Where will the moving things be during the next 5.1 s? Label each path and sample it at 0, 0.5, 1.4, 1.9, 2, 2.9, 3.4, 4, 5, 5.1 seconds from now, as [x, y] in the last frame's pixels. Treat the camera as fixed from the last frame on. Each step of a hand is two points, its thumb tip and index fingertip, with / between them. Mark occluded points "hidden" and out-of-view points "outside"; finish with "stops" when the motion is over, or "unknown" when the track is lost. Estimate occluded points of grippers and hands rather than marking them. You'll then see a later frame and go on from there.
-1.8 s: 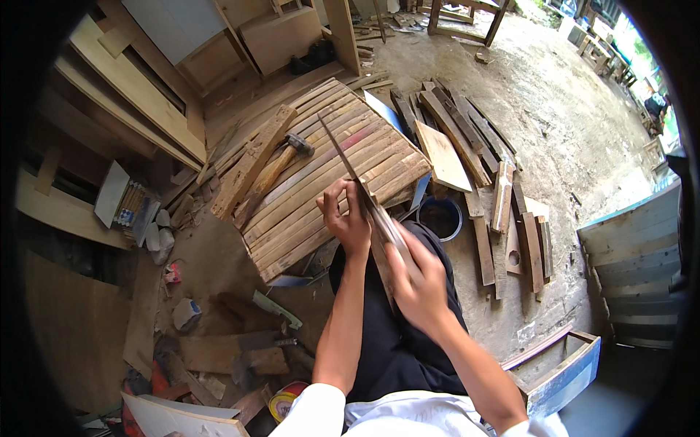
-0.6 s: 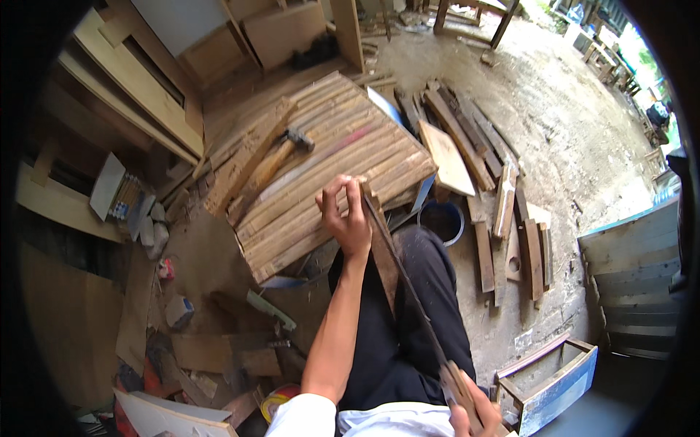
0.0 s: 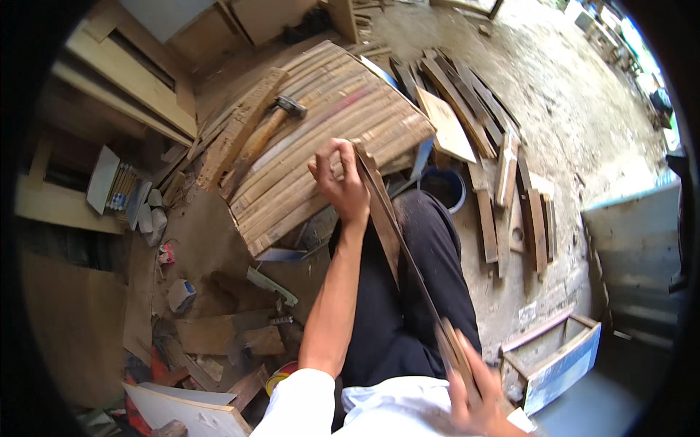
hand saw with wooden handle: [417, 275] [416, 287] [401, 261] [400, 261] [418, 289] [378, 190] [357, 143] [374, 173] [371, 200] [377, 216]
brown wooden plank with notched end: [382, 219] [375, 214] [373, 215] [371, 213] [373, 213] [379, 226] [383, 237] [378, 219] [381, 228] [378, 226]
left hand: [345, 149]/[345, 147] [333, 149]/[334, 147] [334, 150]/[334, 148] [334, 149]/[333, 146] [333, 150]/[335, 148] [339, 143]/[338, 146] [346, 143]/[342, 143] [343, 146]/[341, 147] [337, 189]/[378, 190] [329, 188]/[367, 194]
right hand: [445, 359]/[459, 318] [449, 382]/[464, 340] [433, 359]/[446, 317] [425, 349]/[439, 306] [444, 377]/[462, 334] [412, 281]/[418, 245] [385, 207]/[388, 179] [413, 262]/[413, 232] [438, 303]/[432, 263] [451, 333]/[446, 298]

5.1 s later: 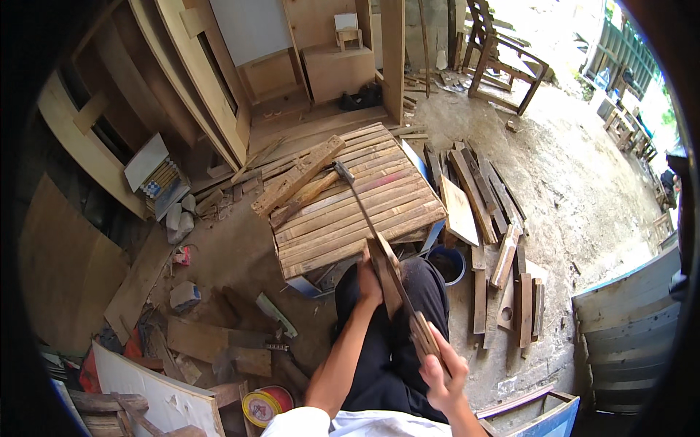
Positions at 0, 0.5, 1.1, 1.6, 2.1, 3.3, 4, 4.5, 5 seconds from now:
hand saw with wooden handle: [392, 268] [404, 261] [406, 242] [493, 223] [474, 233] [398, 273] [401, 253] [403, 270] [411, 295]
brown wooden plank with notched end: [387, 282] [396, 283] [392, 267] [393, 271] [385, 270] [381, 269] [386, 275] stops
left hand: [356, 243]/[384, 255] [377, 249]/[396, 262] [358, 233]/[373, 227] [376, 237]/[394, 232] [376, 224]/[354, 226] [357, 232]/[358, 228] [377, 227]/[376, 222] [378, 227]/[375, 234] [383, 224]/[378, 235]
right hand: [431, 366]/[432, 339] [428, 339]/[435, 307] [470, 313]/[467, 276] [512, 292]/[521, 254] [493, 307]/[501, 278] [426, 354]/[432, 327] [416, 329]/[422, 304] [419, 345]/[427, 315] [427, 381]/[434, 355]

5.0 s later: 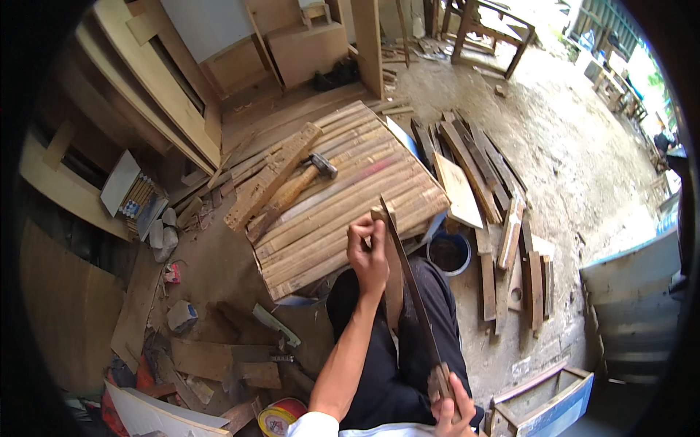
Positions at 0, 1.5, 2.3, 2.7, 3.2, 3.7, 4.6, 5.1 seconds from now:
hand saw with wooden handle: [418, 304] [402, 246] [426, 316] [411, 260] [403, 242] [389, 188] [420, 323] [424, 322]
brown wooden plank with notched end: [393, 279] [396, 283] [399, 283] [397, 282] [395, 281] [398, 308] [399, 285] [399, 282]
left hand: [376, 223]/[372, 236] [384, 216]/[379, 226] stops
right hand: [444, 396]/[449, 369] [416, 336]/[411, 315] [451, 411]/[460, 374] [431, 338]/[438, 308] [423, 318]/[428, 290] [405, 253]/[407, 231] [446, 403]/[451, 378] [450, 412]/[456, 385]

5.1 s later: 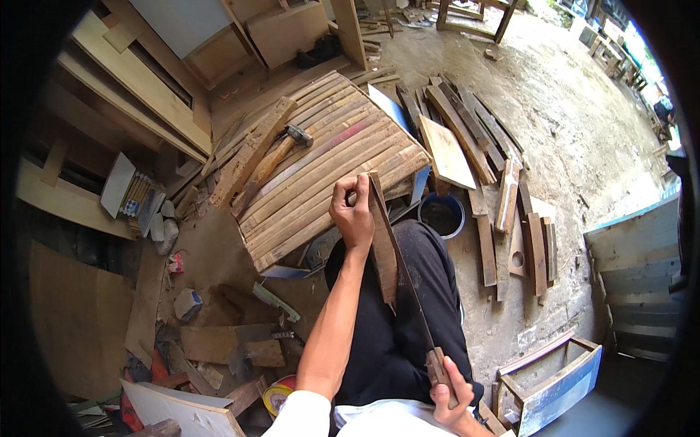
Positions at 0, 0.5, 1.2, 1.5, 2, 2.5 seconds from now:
hand saw with wooden handle: [409, 286] [379, 203] [377, 196] [383, 203] [415, 251] [407, 253]
left hand: [363, 178]/[361, 189] [366, 180]/[364, 188] [360, 184]/[354, 186] [366, 188]/[361, 190] [376, 194]/[371, 189] [366, 186]/[365, 187]
right hand: [441, 386]/[446, 356] [399, 275]/[405, 241] [397, 263]/[407, 236] [412, 263]/[418, 235] [460, 353]/[463, 314] [437, 355]/[443, 317]

